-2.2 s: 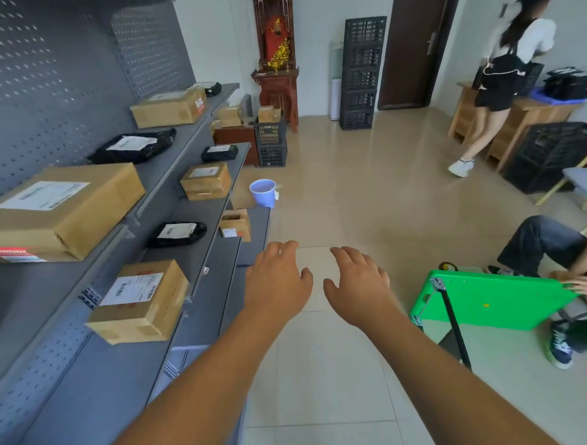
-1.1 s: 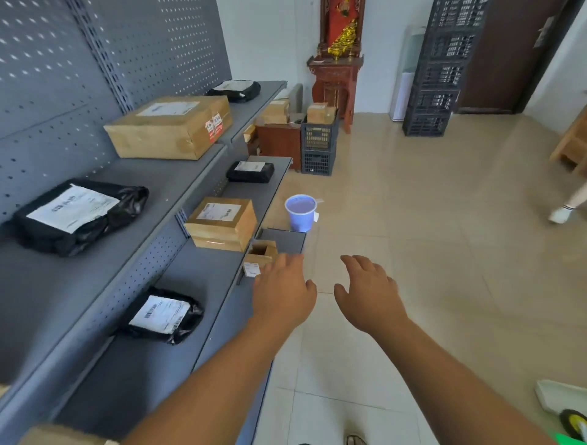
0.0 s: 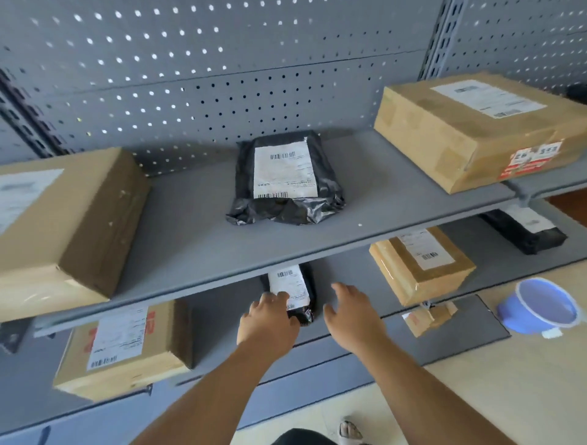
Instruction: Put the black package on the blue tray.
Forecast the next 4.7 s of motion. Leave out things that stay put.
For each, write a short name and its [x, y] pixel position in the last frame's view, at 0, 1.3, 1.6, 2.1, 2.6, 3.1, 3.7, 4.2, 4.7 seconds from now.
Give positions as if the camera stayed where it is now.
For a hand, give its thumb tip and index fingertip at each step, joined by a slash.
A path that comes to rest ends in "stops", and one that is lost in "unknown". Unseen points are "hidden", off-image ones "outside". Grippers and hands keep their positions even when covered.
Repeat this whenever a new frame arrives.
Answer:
black package with white label: [291, 289] [290, 301] [284, 310] [274, 320] [210, 412] outside hidden hidden hidden
left hand: [292, 316]/[287, 297] [278, 313]/[280, 309] [271, 324]/[270, 315] [258, 332]/[252, 329] outside outside unknown
right hand: [328, 302]/[334, 282] [304, 296]/[302, 293] [298, 300]/[297, 293] [291, 303]/[290, 292] [227, 374]/[220, 366] outside unknown

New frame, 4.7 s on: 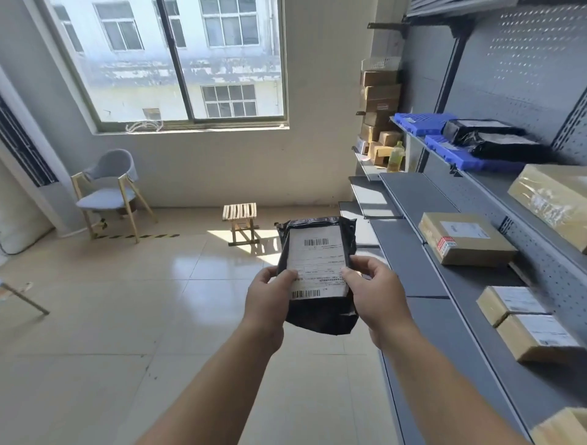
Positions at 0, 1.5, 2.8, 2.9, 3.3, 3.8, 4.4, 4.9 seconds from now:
black package with white label: [317, 273] [387, 114] [465, 106] [464, 105] [459, 101] [452, 94] hidden hidden
left hand: [293, 274]/[292, 270] [376, 114]/[376, 113] [468, 109]/[470, 112] [467, 107]/[470, 110] [467, 99]/[475, 95] [468, 97]/[482, 86] [473, 161]/[512, 148] [484, 284]/[555, 296]
right hand: [346, 267]/[346, 260] [397, 109]/[400, 106] [480, 112]/[487, 114] [481, 110]/[496, 109] [474, 108]/[490, 107] [470, 106]/[494, 99] [468, 161]/[504, 155] [463, 292]/[496, 322]

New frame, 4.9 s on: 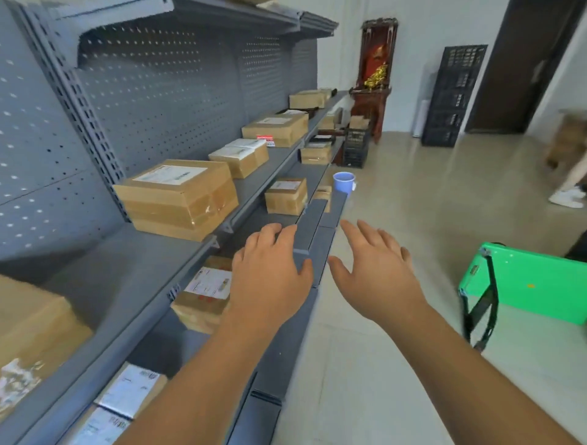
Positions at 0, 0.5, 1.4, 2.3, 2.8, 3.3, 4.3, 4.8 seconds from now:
left hand: [308, 257]/[292, 223] [366, 197]/[361, 178] [405, 141]/[401, 131] [391, 113]/[389, 107] [369, 106]/[365, 102] [335, 100]/[329, 95] [297, 111]/[290, 114] [295, 114]/[296, 118]
right hand: [332, 254]/[345, 218] [376, 196]/[397, 178] [415, 140]/[424, 130] [398, 110]/[404, 104] [373, 99]/[373, 95] [340, 94]/[338, 91] [302, 105]/[298, 106] [299, 108]/[293, 108]

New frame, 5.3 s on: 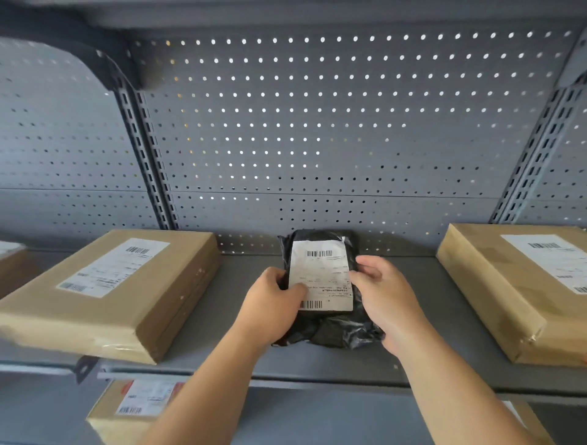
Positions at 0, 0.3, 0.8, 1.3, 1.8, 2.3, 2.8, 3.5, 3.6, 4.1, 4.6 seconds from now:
crinkled black package with white label: [321, 287] [313, 306] [168, 379] outside hidden hidden hidden outside outside outside outside
left hand: [301, 282]/[294, 279] [288, 296]/[281, 298] [100, 396]/[93, 399] unknown
right hand: [349, 270]/[354, 253] [346, 287]/[345, 263] [209, 344]/[204, 312] outside unknown

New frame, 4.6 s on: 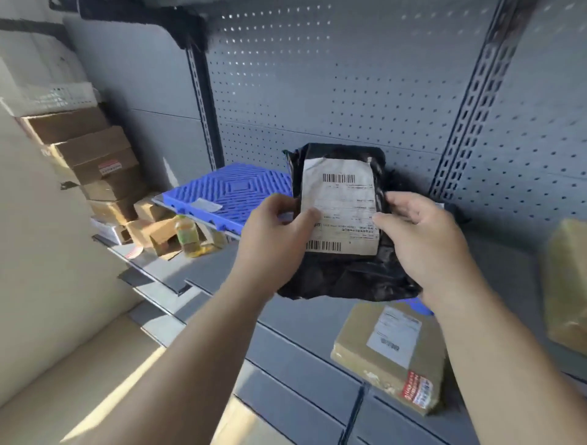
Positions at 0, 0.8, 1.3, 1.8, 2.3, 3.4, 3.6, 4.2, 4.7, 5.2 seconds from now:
crinkled black package with white label: [341, 220] [438, 207] [428, 210] [436, 209] [448, 211] hidden hidden hidden hidden hidden
left hand: [311, 207]/[305, 212] [421, 184]/[415, 163] [412, 193]/[409, 193] [430, 183]/[425, 167] [445, 192]/[445, 169] unknown
right hand: [373, 213]/[374, 196] [472, 202]/[474, 187] [457, 196]/[455, 198] [476, 178]/[481, 167] [488, 195]/[520, 173] unknown

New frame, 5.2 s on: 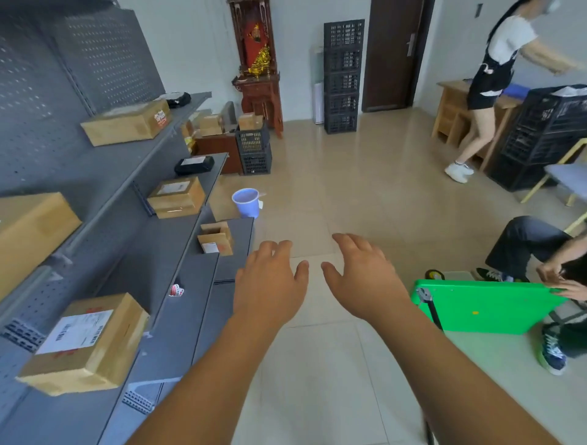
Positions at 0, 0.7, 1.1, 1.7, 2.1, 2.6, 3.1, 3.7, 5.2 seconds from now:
small black package with white label: [194, 164] [194, 164] [194, 164] [194, 164] [194, 164] [194, 164] [194, 164] [194, 164] [204, 152]
left hand: [302, 260]/[289, 243] [260, 158]/[253, 152] [276, 140]/[271, 135] [266, 122]/[261, 122] [249, 117]/[245, 116] [229, 122]/[224, 123] [217, 132]/[210, 135] [206, 146]/[202, 152] [206, 147]/[206, 151]
right hand: [325, 261]/[335, 233] [273, 159]/[279, 148] [286, 138]/[294, 135] [274, 117]/[277, 115] [257, 109]/[260, 108] [234, 115]/[234, 114] [220, 127]/[216, 128] [209, 144]/[207, 146] [209, 144]/[208, 145]

